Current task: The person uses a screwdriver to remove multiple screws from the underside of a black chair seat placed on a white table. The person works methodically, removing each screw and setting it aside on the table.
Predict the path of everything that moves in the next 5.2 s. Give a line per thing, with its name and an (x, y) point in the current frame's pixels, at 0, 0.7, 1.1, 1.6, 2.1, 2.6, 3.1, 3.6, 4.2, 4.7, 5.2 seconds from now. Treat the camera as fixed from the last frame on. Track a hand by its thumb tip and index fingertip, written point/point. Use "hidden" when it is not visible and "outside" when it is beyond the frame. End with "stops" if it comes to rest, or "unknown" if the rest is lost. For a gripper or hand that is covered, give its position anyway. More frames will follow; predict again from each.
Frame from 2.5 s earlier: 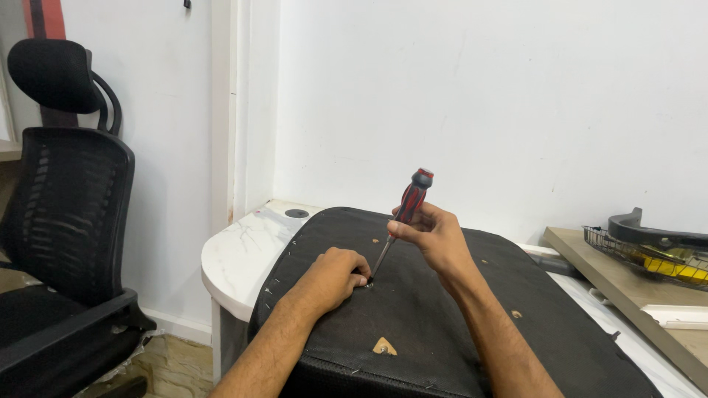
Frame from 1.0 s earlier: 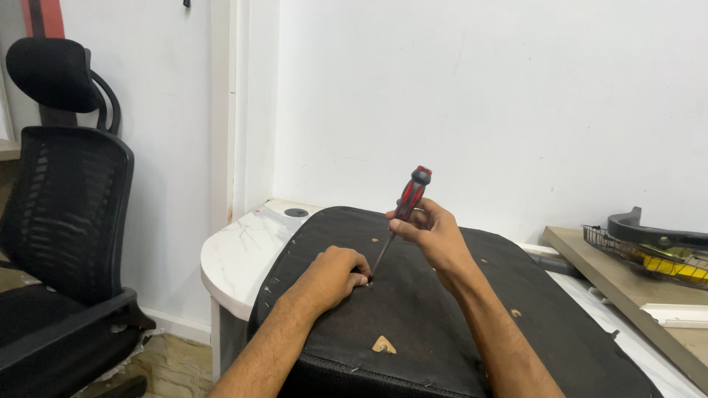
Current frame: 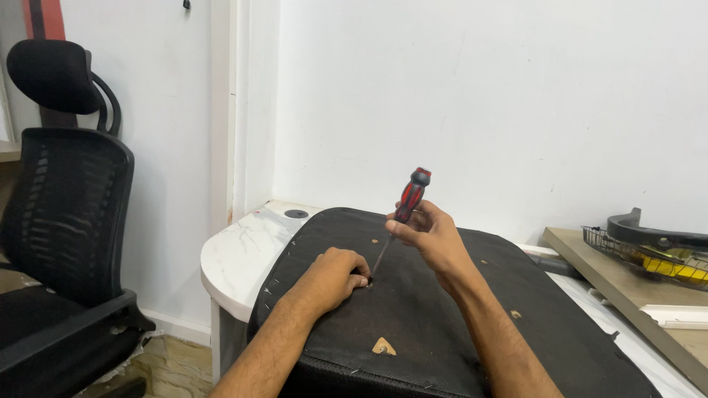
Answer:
red and black screwdriver: (404, 211) (403, 212) (426, 203) (444, 207) (440, 209) (439, 214) (436, 214) (435, 215) (435, 216) (421, 213) (434, 241)
black screw: (370, 281) (370, 282) hidden hidden hidden hidden hidden hidden (372, 286) (388, 281) (408, 275)
left hand: (368, 282)/(367, 280) (369, 282)/(364, 283) (364, 281)/(361, 286) (374, 292)/(377, 290) (372, 280)/(375, 276) (376, 291)/(370, 283) (374, 297)/(371, 284) (372, 293)/(370, 280) (375, 275)/(369, 275) (361, 292)/(359, 293) (399, 276)/(407, 276)
right hand: (393, 225)/(400, 211) (391, 226)/(394, 214) (412, 210)/(420, 205) (430, 214)/(443, 212) (429, 216)/(440, 217) (426, 220)/(438, 219) (425, 220)/(438, 220) (423, 220)/(436, 221) (424, 220)/(435, 219) (410, 220)/(420, 216) (407, 257)/(418, 263)

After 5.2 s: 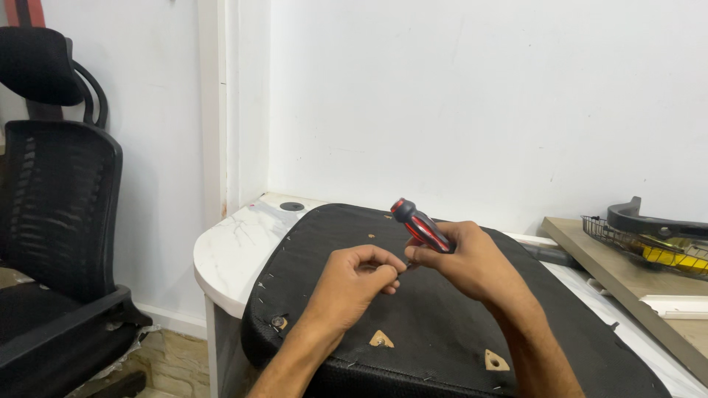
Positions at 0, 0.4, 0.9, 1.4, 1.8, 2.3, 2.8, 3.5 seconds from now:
red and black screwdriver: (429, 235) (499, 249) (673, 320) (661, 308) (629, 283) (514, 303) (437, 357) (475, 292)
black screw: (403, 270) (470, 277) (549, 308) (626, 338) stops
black chair seat: (429, 302) (429, 302) (429, 302) (429, 302) (429, 302) (428, 301) (423, 300) (396, 273)
left hand: (394, 271)/(402, 271) (469, 273)/(470, 268) (442, 317)/(425, 304) (442, 319)/(425, 308) (427, 312)/(417, 295) (294, 266)/(269, 248) (285, 270)/(267, 298) (313, 277)/(265, 289)
right hand: (403, 252)/(413, 258) (475, 260)/(488, 281) (639, 325)/(646, 343) (631, 322)/(658, 335) (603, 292)/(623, 300) (485, 319)/(505, 312) (420, 356)/(416, 341) (445, 364)/(459, 293)

